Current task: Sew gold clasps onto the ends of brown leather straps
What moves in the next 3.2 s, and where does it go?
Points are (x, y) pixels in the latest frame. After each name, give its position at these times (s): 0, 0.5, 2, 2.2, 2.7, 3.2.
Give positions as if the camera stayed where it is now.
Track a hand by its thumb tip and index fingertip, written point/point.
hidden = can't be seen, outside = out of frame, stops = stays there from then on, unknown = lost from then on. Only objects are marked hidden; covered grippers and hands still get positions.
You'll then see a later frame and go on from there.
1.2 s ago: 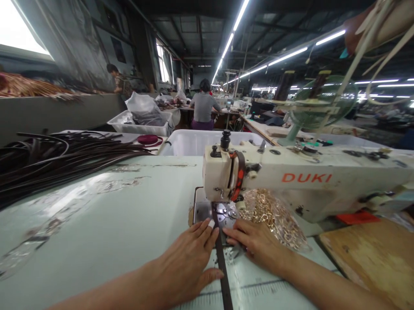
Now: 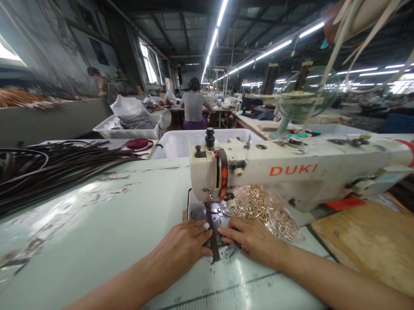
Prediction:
brown leather strap with gold clasps: (212, 229) (210, 215) (177, 185) (174, 187) (175, 180) (197, 247)
left hand: (212, 253)/(215, 237) (211, 225)/(211, 224) (207, 242)/(206, 209) (213, 250)/(206, 210) (193, 218)/(201, 220) (197, 272)/(209, 220)

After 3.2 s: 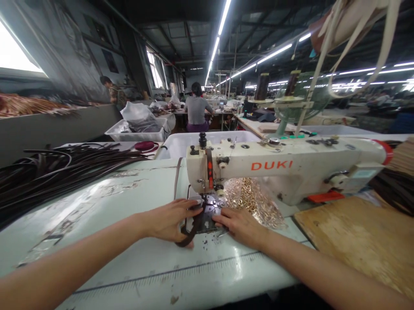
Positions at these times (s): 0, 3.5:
brown leather strap with gold clasps: (193, 229) (212, 242)

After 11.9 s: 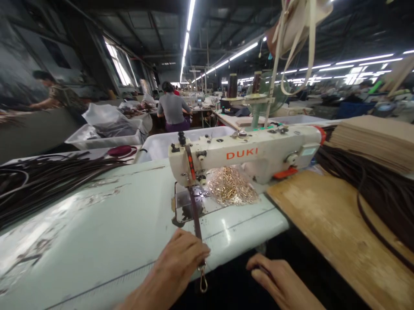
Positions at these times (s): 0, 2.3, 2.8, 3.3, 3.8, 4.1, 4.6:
brown leather strap with gold clasps: (197, 222) (196, 227) (198, 237) (195, 220) (198, 243) (198, 242) (198, 235)
small thread snips: hidden hidden (211, 197) (214, 201) (248, 258) (252, 249) (219, 231)
left hand: (207, 254)/(215, 258) (189, 200)/(189, 201) (202, 233)/(207, 233) (208, 256)/(213, 257) (200, 223)/(208, 216) (196, 221)/(203, 219) (196, 216)/(202, 217)

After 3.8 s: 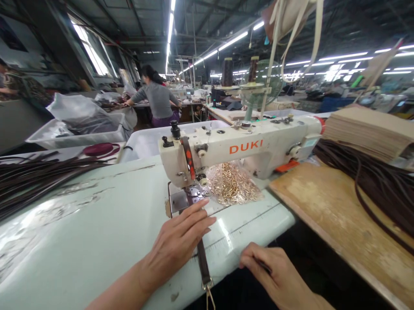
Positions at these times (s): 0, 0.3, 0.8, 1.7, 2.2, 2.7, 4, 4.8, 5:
brown leather strap with gold clasps: (201, 251) (201, 250) (200, 241) stops
small thread snips: (262, 264) (265, 253) (225, 235) (209, 187) (196, 189) (198, 188) (199, 190) (211, 194) (210, 195)
left hand: (203, 229)/(213, 221) (199, 227)/(207, 225) (198, 222)/(206, 223) (184, 195)/(184, 195) (184, 194)/(182, 194) (185, 195)/(184, 192) (191, 205)/(188, 205) (196, 212)/(201, 212) (197, 217)/(202, 219)
right hand: (243, 260)/(245, 272) (247, 257)/(248, 256) (215, 230)/(219, 235) (203, 191)/(209, 190) (188, 191)/(194, 190) (194, 190)/(196, 190) (192, 196)/(195, 199) (206, 215)/(206, 213) (206, 216)/(206, 212)

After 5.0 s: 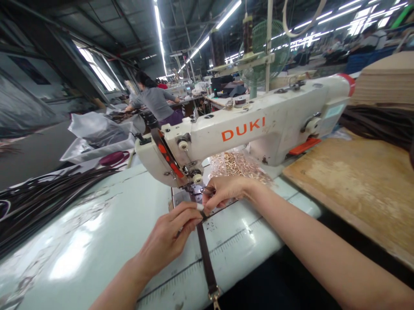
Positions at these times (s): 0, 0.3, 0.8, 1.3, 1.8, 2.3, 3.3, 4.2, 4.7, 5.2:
brown leather strap with gold clasps: (204, 245) (204, 245) (204, 245) (204, 245) (204, 245) (204, 245) (203, 235) (204, 233) stops
small thread snips: (209, 191) (207, 179) (203, 179) (202, 180) (202, 180) (197, 183) hidden (202, 184) (202, 183) (200, 186)
left hand: (195, 219)/(202, 220) (181, 198)/(181, 199) (183, 191)/(178, 188) (181, 193)/(179, 190) (181, 194)/(178, 190) (183, 192)/(181, 190) (186, 194)/(189, 196) stops
right hand: (205, 217)/(207, 211) (198, 191)/(208, 193) (200, 182)/(202, 182) (200, 183)/(201, 183) (199, 183)/(201, 183) (190, 191)/(194, 185) unknown

